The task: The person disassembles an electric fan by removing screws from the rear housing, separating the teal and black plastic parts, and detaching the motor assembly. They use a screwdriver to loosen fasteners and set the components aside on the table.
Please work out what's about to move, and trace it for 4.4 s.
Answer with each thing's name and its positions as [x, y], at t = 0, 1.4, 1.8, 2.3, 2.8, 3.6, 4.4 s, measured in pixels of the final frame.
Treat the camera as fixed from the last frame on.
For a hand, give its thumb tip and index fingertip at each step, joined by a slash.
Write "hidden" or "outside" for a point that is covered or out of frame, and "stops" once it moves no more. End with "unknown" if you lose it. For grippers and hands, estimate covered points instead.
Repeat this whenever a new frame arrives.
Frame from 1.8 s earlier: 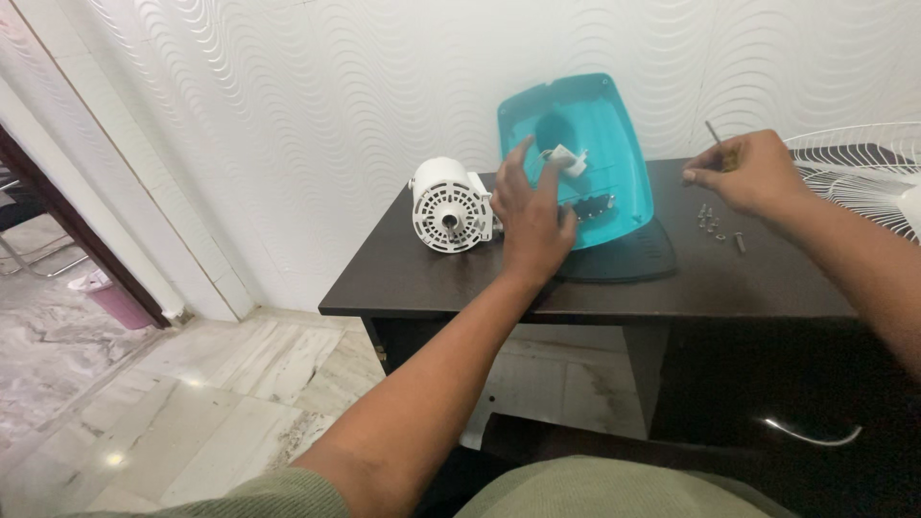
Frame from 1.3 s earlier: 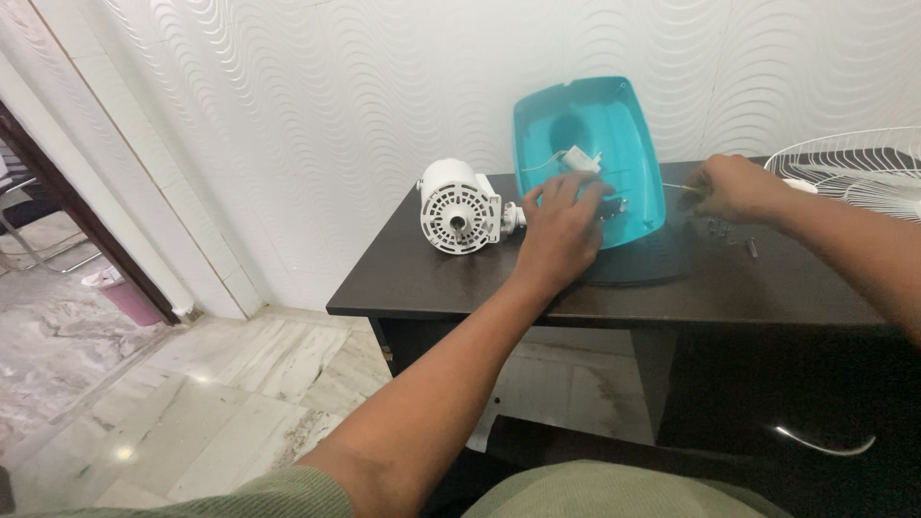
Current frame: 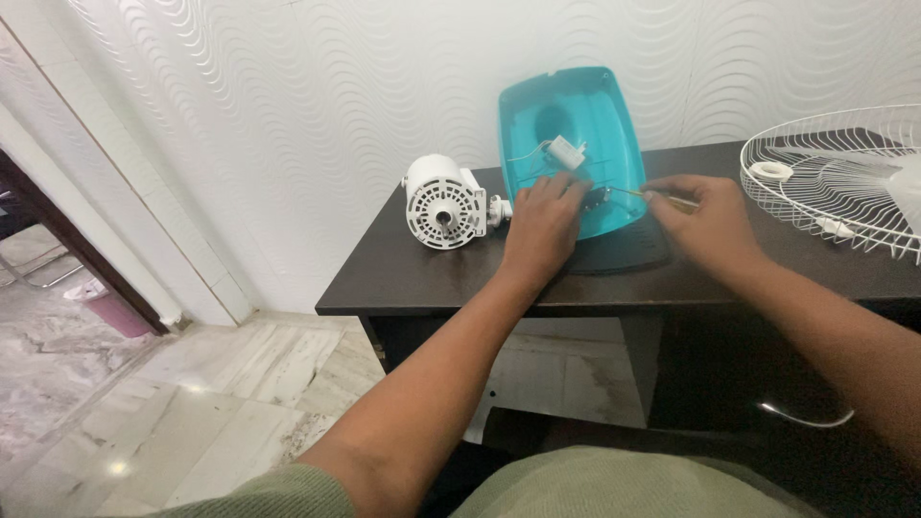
yellow-handled screwdriver: [665, 200] [651, 193] [634, 184] [625, 187] [628, 185] stops
left hand: [571, 207]/[588, 186] [574, 206]/[592, 193] [573, 224]/[593, 193] [578, 234]/[596, 190] [577, 233]/[595, 193] [572, 230]/[594, 193] [568, 223]/[595, 196]
right hand: [651, 196]/[644, 188] [637, 194]/[650, 186] [632, 189]/[652, 188] [623, 192]/[637, 186] [653, 185]/[638, 183] [627, 189]/[648, 191] [636, 190]/[626, 179]

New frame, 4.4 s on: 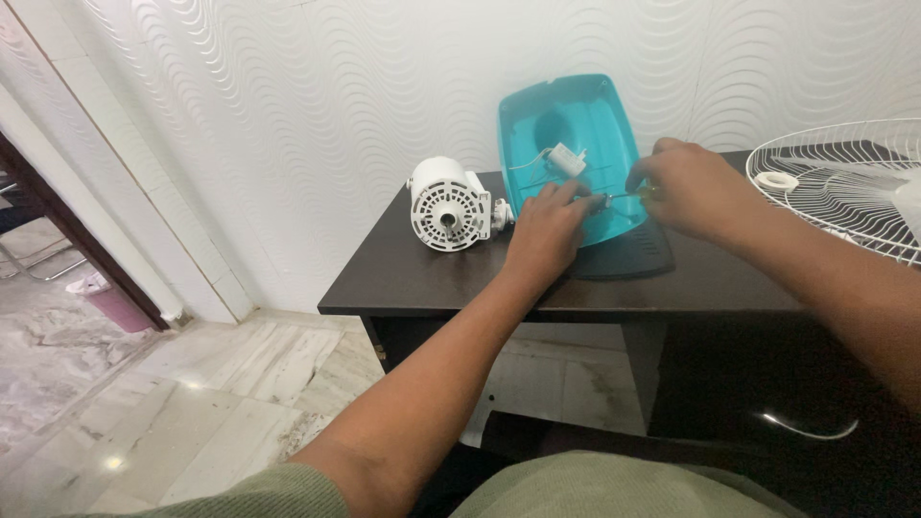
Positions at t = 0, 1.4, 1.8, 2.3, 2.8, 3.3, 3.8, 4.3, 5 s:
yellow-handled screwdriver: [642, 191] [643, 193] [644, 198] [644, 198] [645, 197] [650, 216] [626, 185] [617, 200] [712, 166]
right hand: [643, 197]/[633, 186] [639, 205]/[639, 194] [636, 204]/[647, 199] [640, 204]/[649, 196] [639, 200]/[643, 191] [647, 223]/[646, 196] [610, 204]/[626, 192] [619, 214]/[627, 202] [685, 189]/[692, 182]

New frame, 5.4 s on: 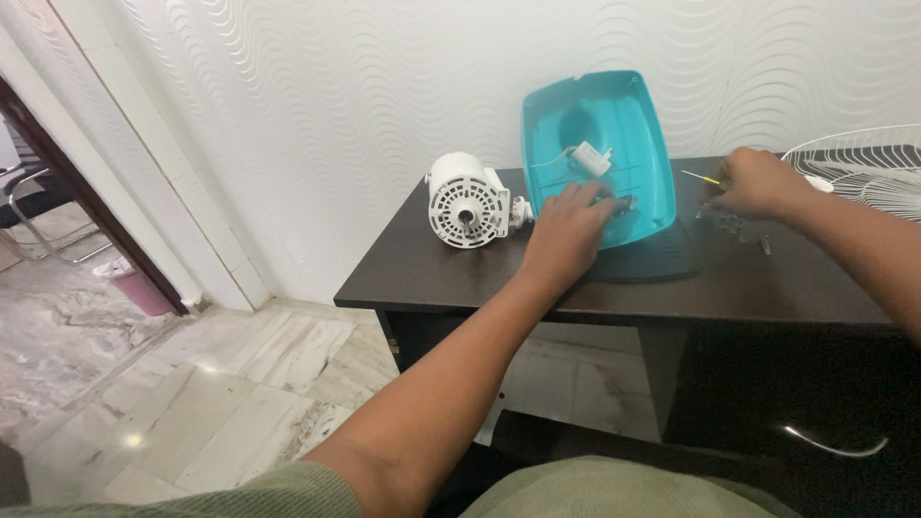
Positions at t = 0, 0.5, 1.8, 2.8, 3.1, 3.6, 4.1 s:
yellow-handled screwdriver: [717, 183] [717, 172] [656, 194] [659, 159] [631, 152] [625, 155] [621, 156]
left hand: [594, 222]/[624, 208] [595, 222]/[621, 210] [618, 174]/[615, 125] [609, 172]/[600, 155] stops
right hand: [709, 212]/[712, 201] [708, 191]/[701, 173] [647, 191]/[657, 187] [642, 159]/[647, 155] [635, 146]/[665, 172] [624, 164]/[648, 163] [625, 164]/[635, 156]

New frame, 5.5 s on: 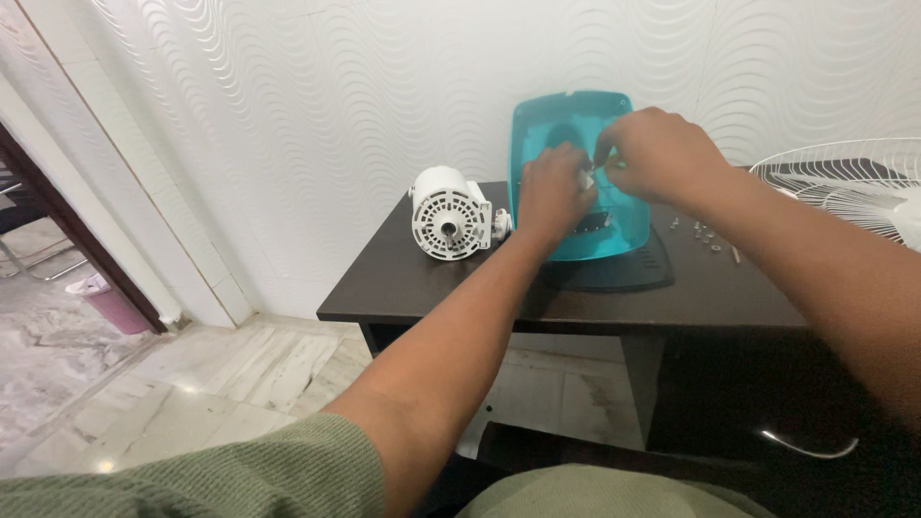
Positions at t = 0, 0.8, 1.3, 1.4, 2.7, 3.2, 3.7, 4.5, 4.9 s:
yellow-handled screwdriver: [613, 163] [608, 162] [601, 165] [605, 163] [624, 157] [621, 160] [620, 166] [661, 178] [670, 187]
white capacitor with wires: [584, 180] [583, 180] [583, 181] [582, 179] [582, 180] [583, 182] [584, 182] [586, 190] [611, 220]
left hand: [587, 184]/[587, 168] [588, 185]/[585, 170] [587, 183]/[583, 171] [588, 187]/[583, 172] [589, 188]/[584, 171] [590, 188]/[585, 172] [590, 185]/[589, 170] [596, 195]/[592, 172] [622, 227]/[623, 203]
right hand: [613, 172]/[607, 162] [613, 160]/[636, 166] [606, 166]/[632, 167] [613, 167]/[634, 168] [619, 171]/[619, 155] [614, 171]/[613, 159] [613, 174]/[618, 164] [641, 177]/[643, 162] [649, 218]/[643, 202]

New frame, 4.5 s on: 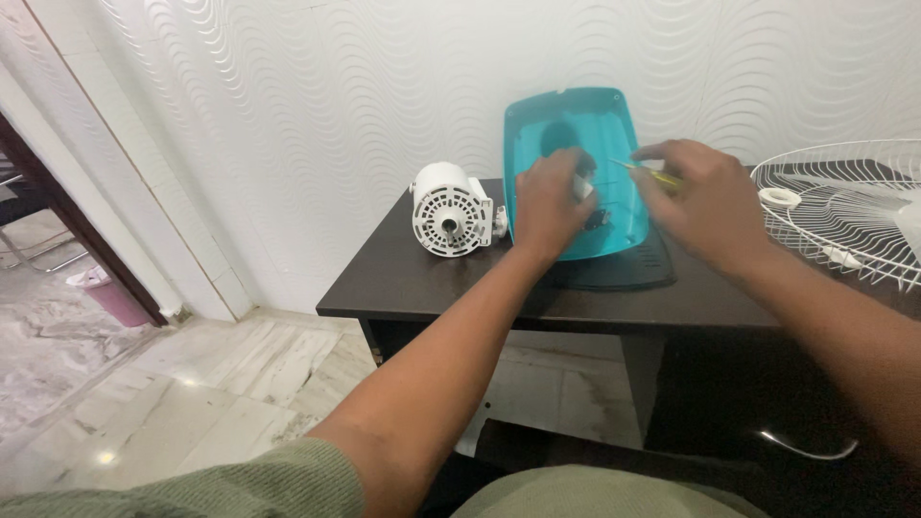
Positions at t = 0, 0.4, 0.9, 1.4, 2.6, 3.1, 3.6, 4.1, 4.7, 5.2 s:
yellow-handled screwdriver: [656, 176] [665, 184] [659, 207] [664, 199] [660, 201] [657, 204] [658, 204] [659, 202] [738, 169] [728, 168]
white capacitor with wires: [581, 187] [606, 217] [614, 224] [616, 227] stops
left hand: [592, 192]/[587, 170] [617, 225]/[618, 201] [627, 231]/[630, 190] [629, 233]/[625, 190] [630, 241]/[624, 183] stops
right hand: [637, 174]/[638, 160] [644, 215]/[639, 200] [631, 226]/[631, 216] [635, 229]/[635, 216] [638, 233]/[637, 220] [635, 234]/[631, 221] [637, 231]/[633, 219] [638, 234]/[636, 226] [698, 185]/[701, 176] [703, 184]/[700, 170]

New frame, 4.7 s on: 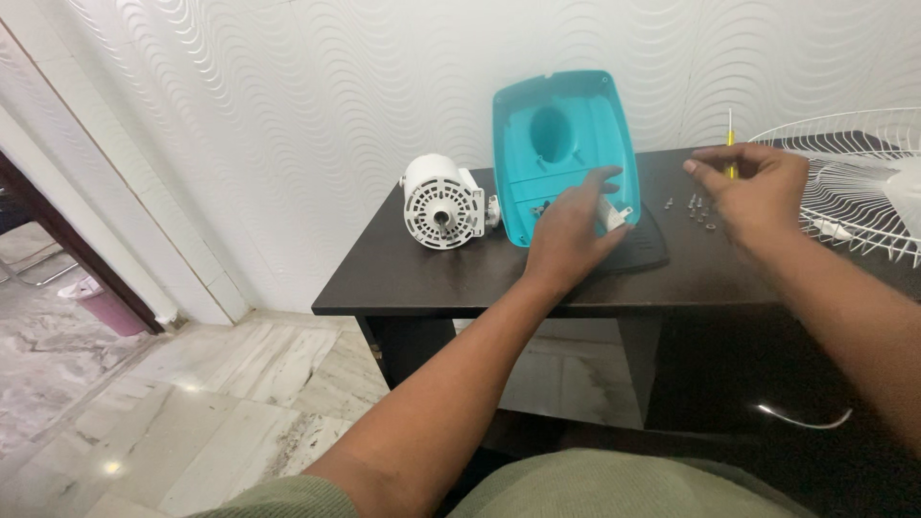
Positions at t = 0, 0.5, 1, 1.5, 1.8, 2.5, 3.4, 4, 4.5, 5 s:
yellow-handled screwdriver: [731, 147] [722, 146] [680, 149] [670, 163] [675, 160] [662, 167] [672, 141] [636, 158] [640, 162] [625, 170]
white capacitor with wires: [613, 216] [615, 215] [612, 210] [612, 211] [610, 211] [610, 212] [576, 158] [563, 137] [557, 148] [576, 178]
left hand: [628, 230]/[615, 171] [629, 227]/[616, 169] [628, 224]/[613, 164] [628, 223]/[613, 162] [628, 222]/[613, 162] [626, 223]/[611, 164] [598, 175]/[567, 110] [564, 154]/[571, 95] [567, 160]/[557, 137] [532, 194]/[529, 157]
right hand: [692, 165]/[694, 156] [697, 164]/[693, 149] [675, 179]/[668, 172] [673, 191]/[669, 185] [670, 192]/[668, 182] [667, 191]/[660, 187] [651, 169]/[643, 151] [621, 199]/[613, 184] [622, 200]/[616, 187] [602, 221]/[605, 189]

